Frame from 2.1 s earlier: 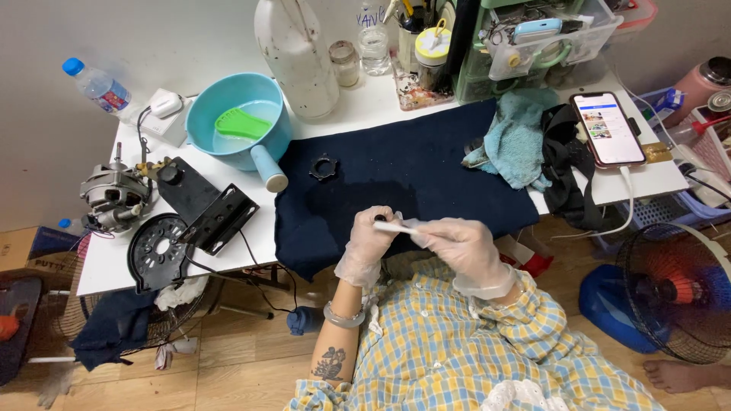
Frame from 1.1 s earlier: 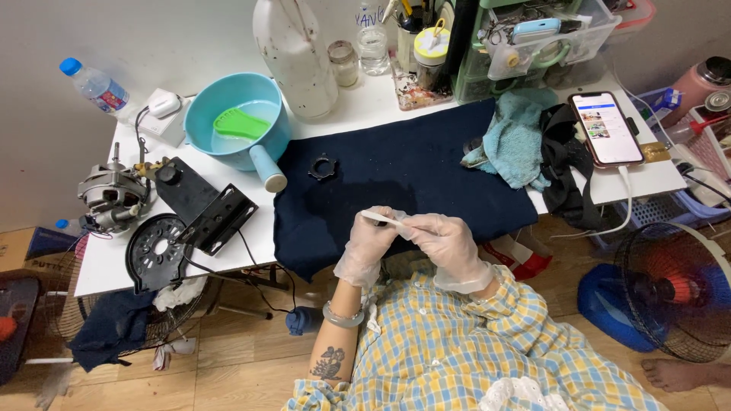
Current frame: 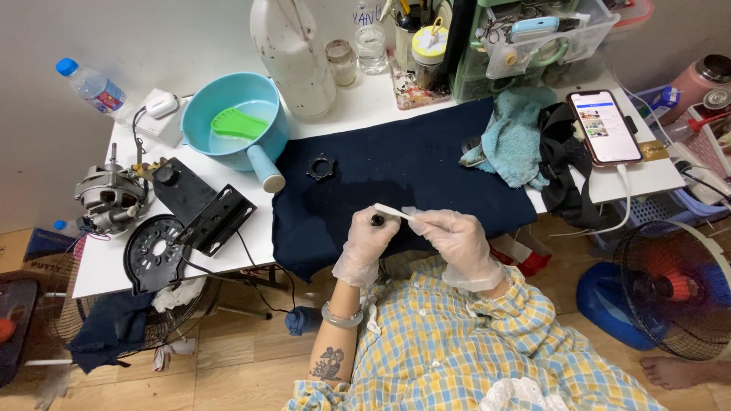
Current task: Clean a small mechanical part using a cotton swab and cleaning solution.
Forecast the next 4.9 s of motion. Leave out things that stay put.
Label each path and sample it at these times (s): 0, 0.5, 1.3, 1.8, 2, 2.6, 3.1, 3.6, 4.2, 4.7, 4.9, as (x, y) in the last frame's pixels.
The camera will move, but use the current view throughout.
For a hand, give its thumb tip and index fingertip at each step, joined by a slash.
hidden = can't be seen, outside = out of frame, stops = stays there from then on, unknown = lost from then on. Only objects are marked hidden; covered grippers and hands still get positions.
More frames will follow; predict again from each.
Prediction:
white toothbrush: (409, 218) (408, 221) (407, 228) (408, 228) (409, 222) (410, 230) (411, 237) (418, 220) (408, 230) (413, 219) (432, 203)
left hand: (398, 220)/(394, 230) (400, 217)/(392, 231) (401, 219)/(392, 234) (400, 220)/(388, 231) (400, 221)/(390, 230) (401, 220)/(395, 226) (402, 219)/(396, 230) (401, 223)/(397, 227) (398, 220)/(388, 234) (398, 221)/(385, 231) (391, 212)/(383, 211)
right hand: (414, 232)/(411, 221) (415, 233)/(411, 220) (415, 236)/(411, 223) (414, 235)/(413, 222) (413, 231)/(412, 219) (415, 238)/(412, 225) (417, 243)/(416, 230) (423, 234)/(419, 222) (413, 237)/(412, 224) (416, 228)/(416, 214) (431, 211)/(434, 201)

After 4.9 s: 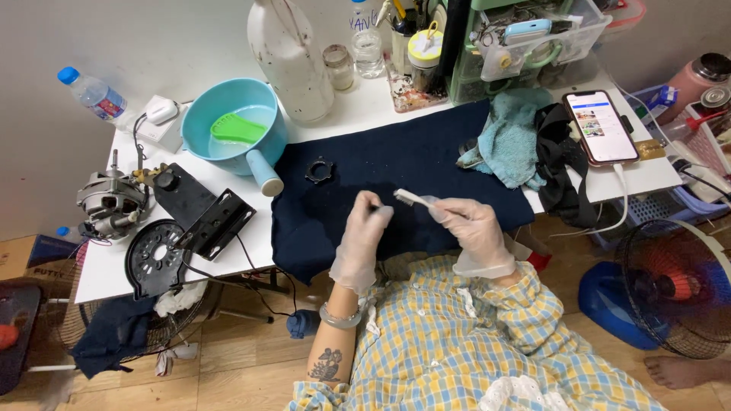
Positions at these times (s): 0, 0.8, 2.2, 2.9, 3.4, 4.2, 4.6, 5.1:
white toothbrush: (429, 204) (542, 170) (534, 174) (528, 170) (525, 174) (315, 177) (241, 126) hidden
small black cylindrical pin: (372, 210) hidden (344, 175) stops
round black fan cap: (467, 146) (467, 146) (467, 146) (376, 185) (370, 195) hidden hidden hidden
left hand: (389, 214)/(380, 213) (386, 158)/(369, 137) (464, 139)/(458, 114) (359, 158)/(387, 155) (345, 167)/(375, 165) (349, 177)/(373, 173) (355, 184)/(366, 170) (356, 183)/(365, 173)
right hand: (429, 212)/(432, 202) (545, 181)/(531, 169) (537, 186)/(519, 170) (532, 184)/(511, 169) (527, 183)/(509, 173) (326, 182)/(327, 173) (252, 93)/(252, 105) (244, 93)/(243, 106)

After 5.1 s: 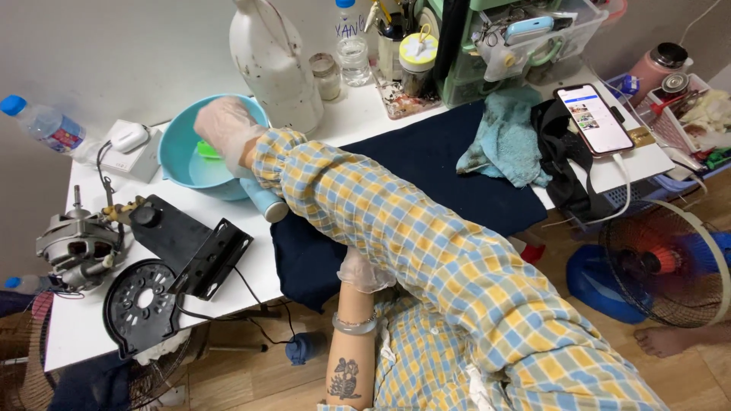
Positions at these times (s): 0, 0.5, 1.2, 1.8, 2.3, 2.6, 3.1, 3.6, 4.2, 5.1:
white toothbrush: hidden hidden (231, 151) (410, 194) (412, 226) (413, 221) (412, 226) (409, 215) (416, 220) (424, 219)
round black fan cap: hidden hidden (379, 222) (375, 215) (384, 224) (384, 226) (383, 227) (384, 225) (390, 226) (396, 223)
green scrub brush: (210, 150) (228, 163) (234, 168) (242, 186) stops
left hand: (357, 207)/(365, 196) (361, 204)/(368, 196) (365, 201)/(370, 202) (364, 207)/(369, 186) (375, 208)/(381, 193) (376, 208)/(382, 196) (376, 210)/(381, 197) (375, 211)/(373, 192) (406, 229)/(377, 200) (416, 229)/(395, 205)
right hand: (224, 119)/(223, 133) (237, 133)/(240, 143) (259, 123)/(259, 133) (414, 205)/(407, 188) (420, 238)/(415, 226) (418, 236)/(416, 225) (420, 235)/(416, 222) (418, 226)/(415, 213) (423, 228)/(422, 217) (429, 229)/(430, 216)

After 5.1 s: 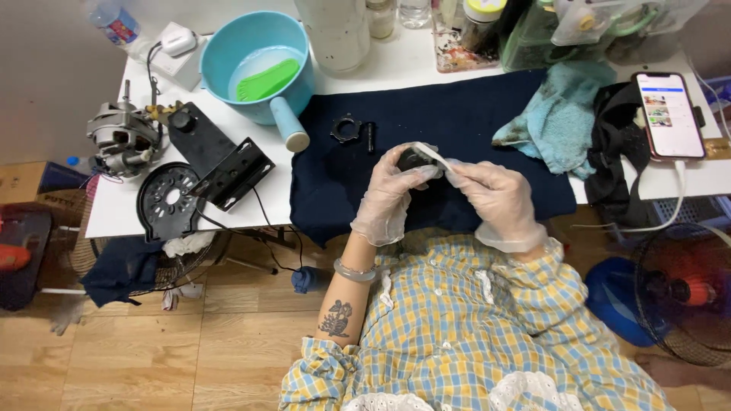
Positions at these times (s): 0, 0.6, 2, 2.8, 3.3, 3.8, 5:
white toothbrush: (445, 164) (463, 172) (462, 172) (473, 179) (451, 188) (462, 164) (442, 175)
round black fan cap: (415, 163) (410, 159) (425, 168) (433, 175) (433, 176) (425, 160) (422, 159)
left hand: (434, 174)/(418, 145) (431, 172)/(416, 148) (448, 189)/(435, 157) (445, 194)/(438, 163) (449, 196)/(442, 168) (418, 160)/(422, 136) (411, 159)/(418, 137)
right hand: (448, 176)/(453, 162) (464, 185)/(470, 174) (465, 185)/(470, 171) (476, 196)/(479, 183) (459, 200)/(461, 188) (466, 179)/(472, 164) (449, 192)/(446, 179)

